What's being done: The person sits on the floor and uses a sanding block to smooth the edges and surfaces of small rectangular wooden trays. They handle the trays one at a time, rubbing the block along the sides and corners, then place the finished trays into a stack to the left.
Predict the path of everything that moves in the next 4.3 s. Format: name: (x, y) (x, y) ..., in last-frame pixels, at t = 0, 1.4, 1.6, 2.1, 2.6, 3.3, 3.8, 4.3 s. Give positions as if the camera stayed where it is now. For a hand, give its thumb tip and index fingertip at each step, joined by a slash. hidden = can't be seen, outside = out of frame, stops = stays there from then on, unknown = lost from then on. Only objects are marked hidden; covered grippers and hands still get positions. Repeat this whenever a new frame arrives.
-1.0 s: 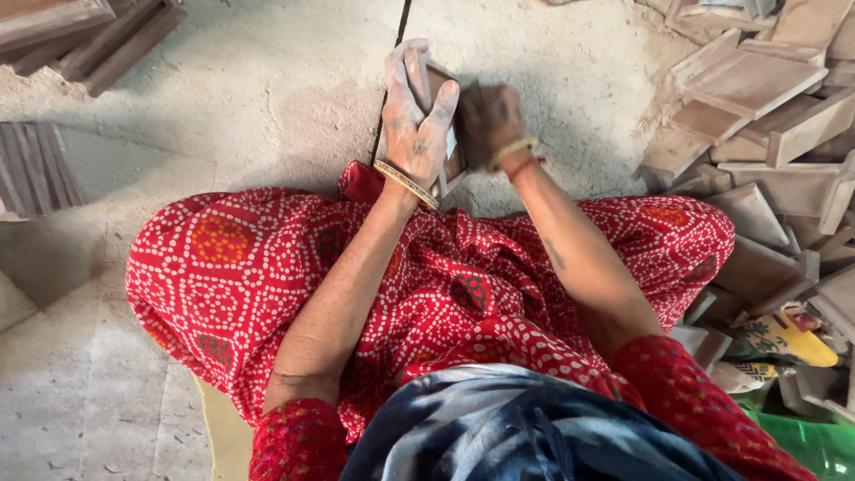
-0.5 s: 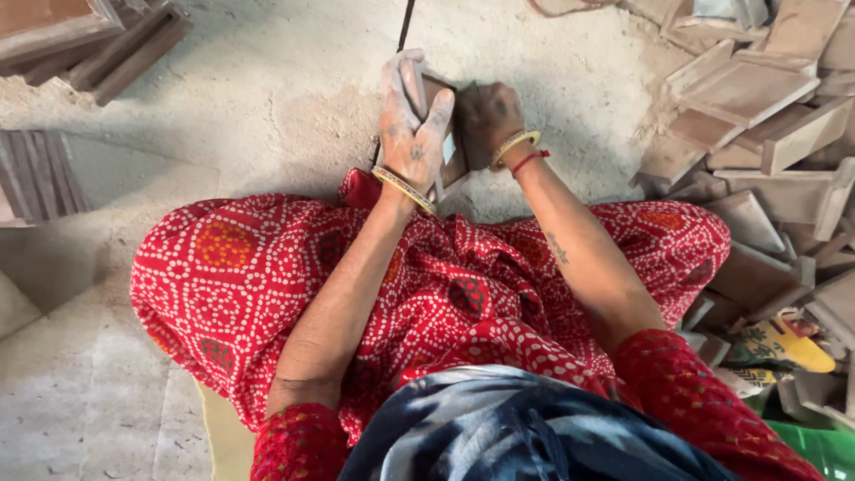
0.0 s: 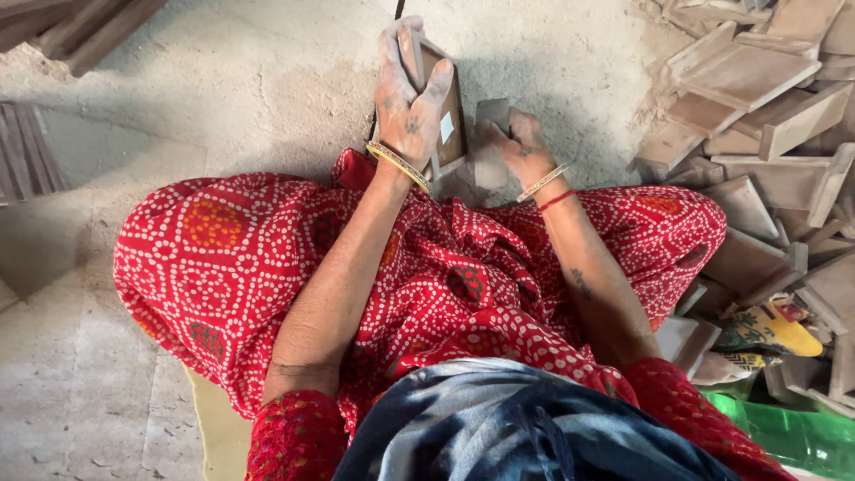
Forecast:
grey sanding block: (492, 118) (490, 124) (490, 94) (511, 123) (500, 91) (495, 63) (494, 134) (479, 139)
left hand: (450, 67)/(416, 24) (454, 72)/(421, 26) (457, 67)/(421, 16) (453, 65)/(420, 23) (458, 66)/(422, 25) (455, 68)/(424, 27) (465, 71)/(432, 33) (440, 82)/(421, 41)
right hand: (482, 133)/(483, 140) (463, 129)/(489, 91) (467, 124)/(483, 94) (480, 129)/(487, 122) (465, 103)/(485, 96) (459, 68)/(480, 66) (472, 143)/(465, 127) (464, 125)/(447, 105)

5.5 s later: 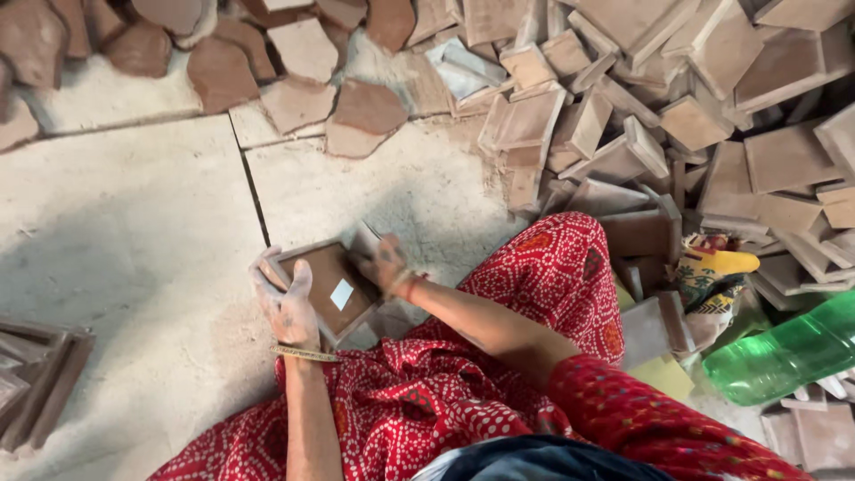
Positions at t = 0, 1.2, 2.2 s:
small wooden tray with white sticker: (330, 287) (332, 281) (347, 290)
grey sanding block: (362, 242) (401, 253) (344, 218)
left hand: (303, 263)/(276, 249) (281, 241)/(259, 232) (298, 242)/(291, 240)
right hand: (360, 261)/(350, 255) (376, 274)/(379, 269) (323, 243)/(326, 231)

